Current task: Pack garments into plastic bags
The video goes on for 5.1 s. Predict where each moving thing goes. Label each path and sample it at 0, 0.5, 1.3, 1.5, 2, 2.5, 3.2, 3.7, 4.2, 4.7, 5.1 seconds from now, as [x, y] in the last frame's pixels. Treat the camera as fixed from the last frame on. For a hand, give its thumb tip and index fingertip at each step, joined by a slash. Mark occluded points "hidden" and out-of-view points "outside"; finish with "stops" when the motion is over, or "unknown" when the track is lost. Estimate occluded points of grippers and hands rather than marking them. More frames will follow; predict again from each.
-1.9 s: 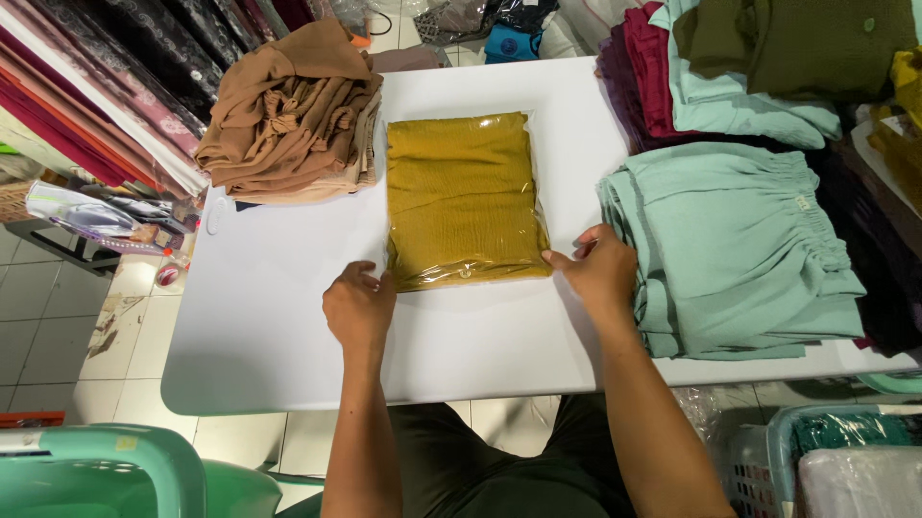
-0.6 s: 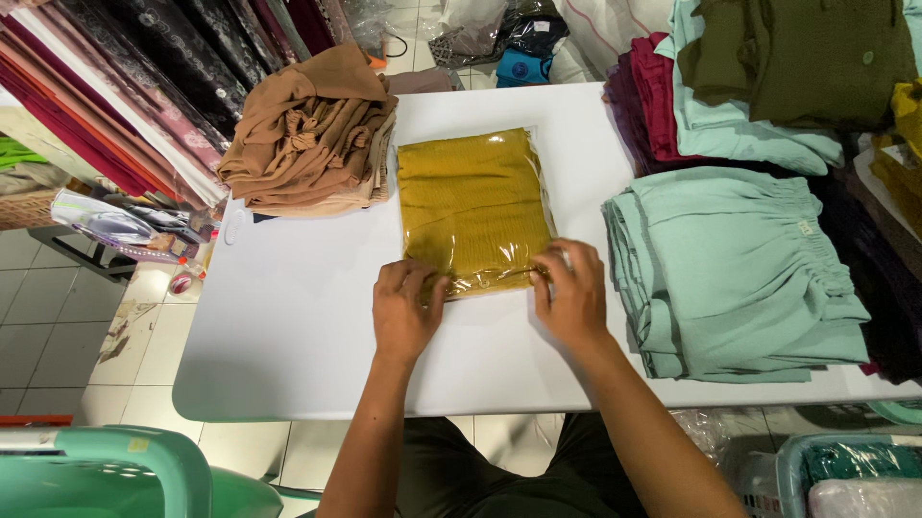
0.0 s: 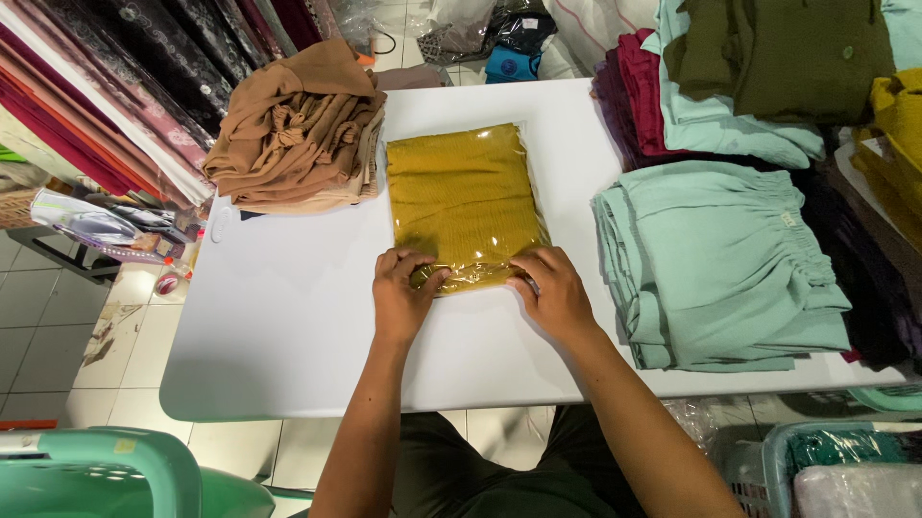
mustard garment in clear plastic bag: [464, 206] [466, 205] [470, 203] [471, 205] [475, 215] [466, 187] [467, 274] [459, 271] [460, 271] [457, 276] [473, 305]
left hand: [447, 273]/[431, 263] [466, 282]/[461, 278] [470, 282]/[474, 270] [479, 290]/[470, 275] [460, 287]/[468, 273] [364, 235]/[370, 216] [424, 240]/[419, 214] [435, 244]/[429, 216] [435, 239]/[429, 220] [439, 241]/[433, 215] [394, 320]/[370, 332]
right hand: [508, 278]/[510, 261] [492, 294]/[487, 272] [487, 285]/[476, 261] [487, 269]/[479, 260] [494, 261]/[476, 242] [535, 155]/[536, 163] [499, 224]/[521, 188] [438, 241]/[450, 205] [449, 234]/[456, 205] [444, 229]/[458, 215] [498, 247]/[530, 244]

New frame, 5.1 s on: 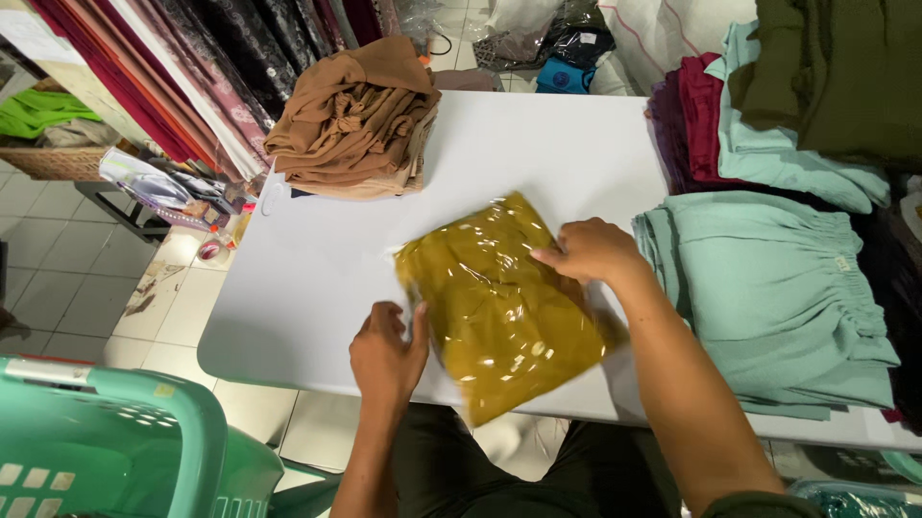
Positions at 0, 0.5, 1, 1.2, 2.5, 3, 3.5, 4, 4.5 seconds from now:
mustard garment in clear plastic bag: [501, 305] [491, 311] [461, 291] [459, 297] outside outside outside outside outside
left hand: [424, 308]/[399, 317] [434, 340]/[409, 312] [378, 297]/[369, 313] [364, 291]/[367, 316] outside outside outside outside outside
right hand: [535, 251]/[566, 253] [518, 238]/[530, 218] [508, 249]/[540, 257] [520, 249]/[542, 260] [21, 455]/outside outside outside outside outside

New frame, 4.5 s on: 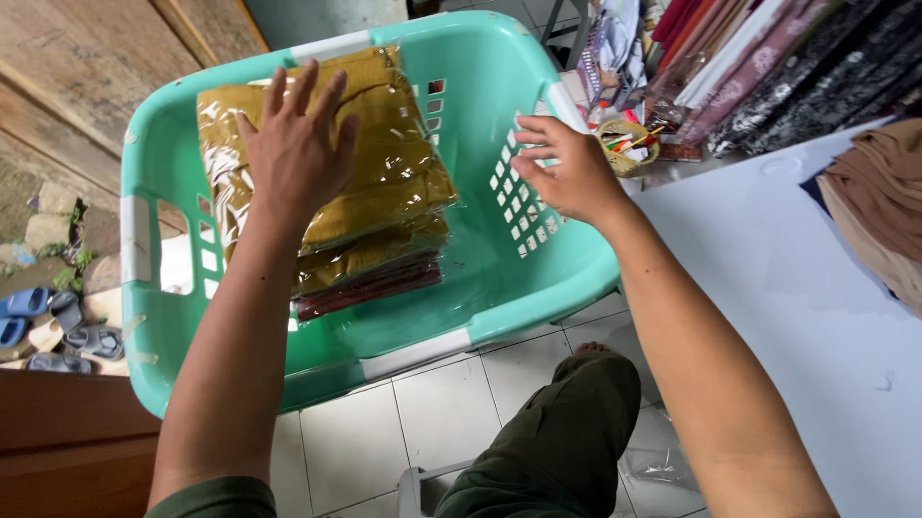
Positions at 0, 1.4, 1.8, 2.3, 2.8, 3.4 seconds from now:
mustard garment in clear plastic bag: [339, 151] [254, 127] [295, 129] [297, 123] [371, 144] hidden
mustard garment in clear plastic bag: [372, 253] [295, 240] [322, 226] [325, 218] hidden hidden
left hand: [357, 112]/[341, 69] [172, 99]/[131, 103] [227, 107]/[189, 117] [225, 108]/[204, 85] [662, 179]/[685, 156] outside
right hand: [515, 162]/[518, 120] [330, 123]/[352, 107] [359, 100]/[386, 117] [375, 116]/[399, 88] [648, 140]/[646, 116] outside

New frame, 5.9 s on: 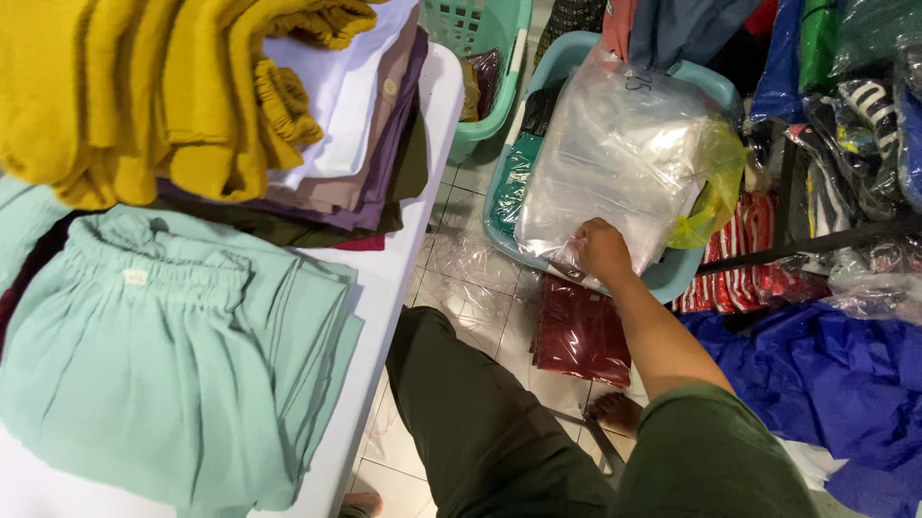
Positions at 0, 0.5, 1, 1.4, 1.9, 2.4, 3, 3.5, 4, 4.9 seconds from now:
clear plastic bag: [612, 165] [611, 166] [514, 315] [279, 410] [266, 415] [197, 439] [139, 451] [149, 430] [152, 431] [74, 369]
folded mint green pants: [158, 360] [158, 360] [158, 360] [158, 360] [158, 360] [158, 360] [158, 360] [180, 379] [140, 345] outside
right hand: [575, 242]/[578, 241] [591, 228]/[572, 217] outside outside outside outside outside [143, 453]/[133, 398] [86, 367]/[96, 347] outside

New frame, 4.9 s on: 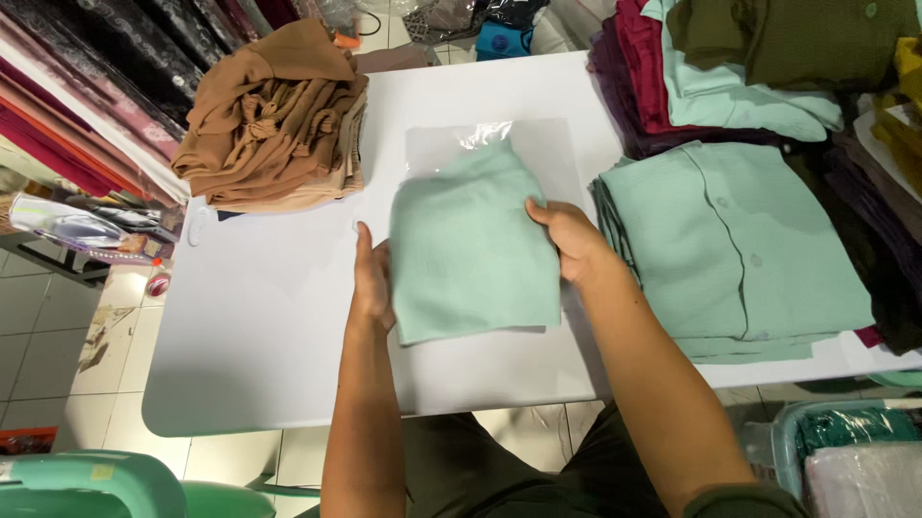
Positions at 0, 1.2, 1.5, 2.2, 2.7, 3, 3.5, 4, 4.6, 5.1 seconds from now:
folded mint green pants: [473, 248] [497, 246] [482, 255] stops
mint green collared shirt: [735, 242] [782, 229] [779, 240] [805, 207] [857, 185] [868, 201] [644, 243] [566, 215] [552, 251] [553, 240]
left hand: [362, 216]/[416, 225] [543, 279]/[525, 239] [669, 324]/[664, 320] [694, 270]/[703, 274] [723, 217]/[785, 268] [662, 234]/[712, 226] [584, 241]/[611, 230] [469, 148]/[507, 160] [469, 200]/[447, 207] [479, 181]/[480, 174]
right hand: [523, 201]/[517, 208] [736, 326]/[727, 276] [719, 314]/[705, 249] [792, 210]/[778, 201] [843, 194]/[816, 198] [881, 192]/[835, 178] [748, 309]/[720, 287] [625, 212]/[617, 195] [597, 189]/[594, 201] [581, 209]/[598, 196]

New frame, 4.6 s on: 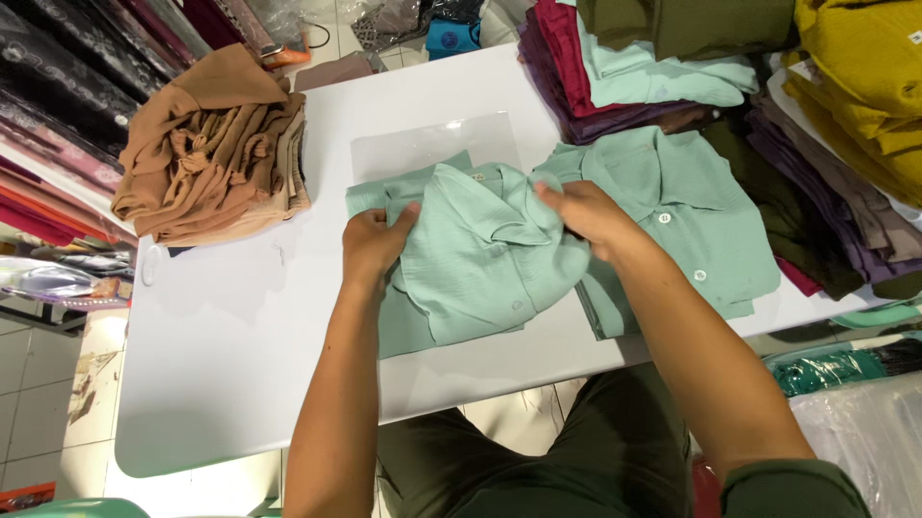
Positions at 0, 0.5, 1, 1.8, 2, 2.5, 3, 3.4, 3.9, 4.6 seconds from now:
mint green collared shirt: [487, 252] [477, 245] [414, 254] [422, 250] [421, 250] [424, 243] [434, 261] [441, 261] [441, 255] [440, 252]
left hand: [411, 210]/[394, 219] [409, 192]/[410, 186] [314, 194]/[307, 183] [333, 202]/[321, 205] [347, 257]/[329, 260] [348, 262]/[357, 275] [358, 293]/[363, 322] [344, 211]/[337, 215] [343, 219]/[341, 229] [353, 225]/[340, 230]
right hand: [528, 185]/[534, 195] [516, 206]/[537, 189] [493, 217]/[503, 169] [485, 164]/[509, 161] [495, 223]/[515, 223] [501, 234]/[509, 250] [501, 287]/[528, 269] [488, 183]/[494, 180] [489, 176]/[508, 178] [485, 168]/[488, 173]

